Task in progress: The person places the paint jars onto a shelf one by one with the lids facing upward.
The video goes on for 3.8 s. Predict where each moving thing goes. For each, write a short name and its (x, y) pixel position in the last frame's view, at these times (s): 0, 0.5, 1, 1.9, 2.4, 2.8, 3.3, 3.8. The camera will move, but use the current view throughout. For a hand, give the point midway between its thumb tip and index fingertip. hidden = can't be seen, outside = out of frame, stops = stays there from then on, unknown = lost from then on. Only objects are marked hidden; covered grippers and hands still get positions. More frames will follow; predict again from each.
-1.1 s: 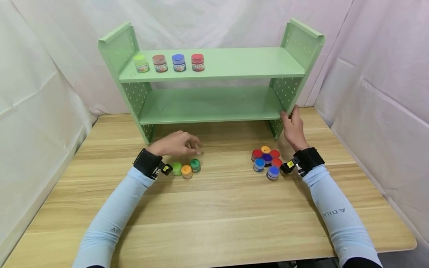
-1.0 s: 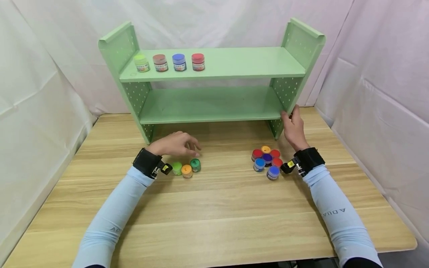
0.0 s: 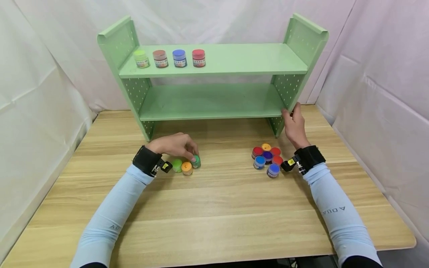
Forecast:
dark green paint jar: (196, 161) (192, 151) (191, 147) (191, 146) (191, 140) (196, 134) (206, 119) (212, 93)
left hand: (196, 160) (191, 149) (192, 146) (193, 147) (193, 142) (198, 136) (208, 120) (214, 93)

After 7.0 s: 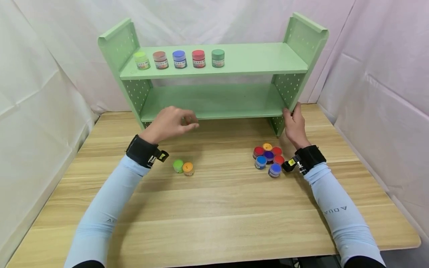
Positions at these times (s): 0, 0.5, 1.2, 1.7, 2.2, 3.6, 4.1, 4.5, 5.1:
lime green paint jar: (178, 166) (178, 166) (178, 166) (180, 162) (190, 154) (196, 148) (195, 148) (196, 148) (197, 144)
left hand: (197, 126) (187, 149) (180, 165) (180, 162) (190, 152) (198, 151) (197, 150) (197, 150) (198, 146)

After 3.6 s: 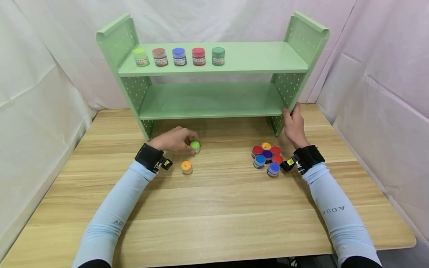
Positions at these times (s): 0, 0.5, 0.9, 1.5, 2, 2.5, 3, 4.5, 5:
lime green paint jar: (195, 147) (194, 147) (195, 146) (196, 143) (197, 137) (199, 131) (204, 125) (246, 82) (244, 61)
left hand: (197, 150) (196, 149) (196, 149) (197, 145) (199, 137) (200, 133) (205, 126) (249, 82) (246, 58)

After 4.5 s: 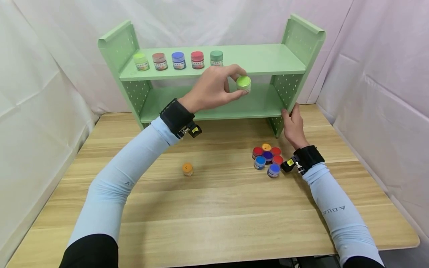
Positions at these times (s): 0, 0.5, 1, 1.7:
lime green paint jar: (243, 84) (241, 63) (240, 63) (239, 59)
left hand: (246, 84) (243, 61) (242, 60) (239, 57)

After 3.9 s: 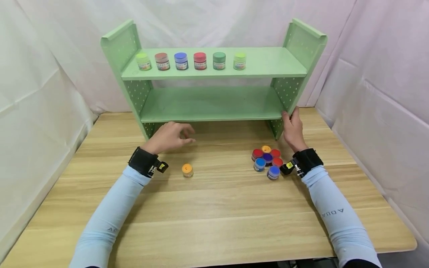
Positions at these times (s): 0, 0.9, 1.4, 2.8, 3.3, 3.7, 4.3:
orange paint jar: (187, 170) (188, 171) (190, 168) (195, 147) (194, 149) (195, 148) (201, 144)
left hand: (193, 139) (193, 164) (194, 165) (197, 149) (196, 150) (197, 149) (202, 146)

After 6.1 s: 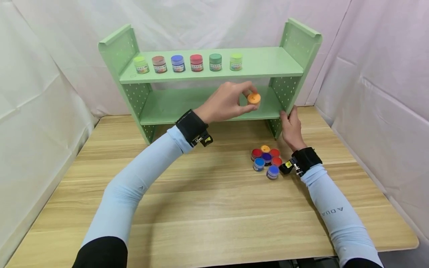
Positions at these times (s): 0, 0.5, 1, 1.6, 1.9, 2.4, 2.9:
orange paint jar: (254, 100) (260, 74) (258, 66) (258, 62) stops
left hand: (258, 102) (264, 73) (261, 62) (260, 61) stops

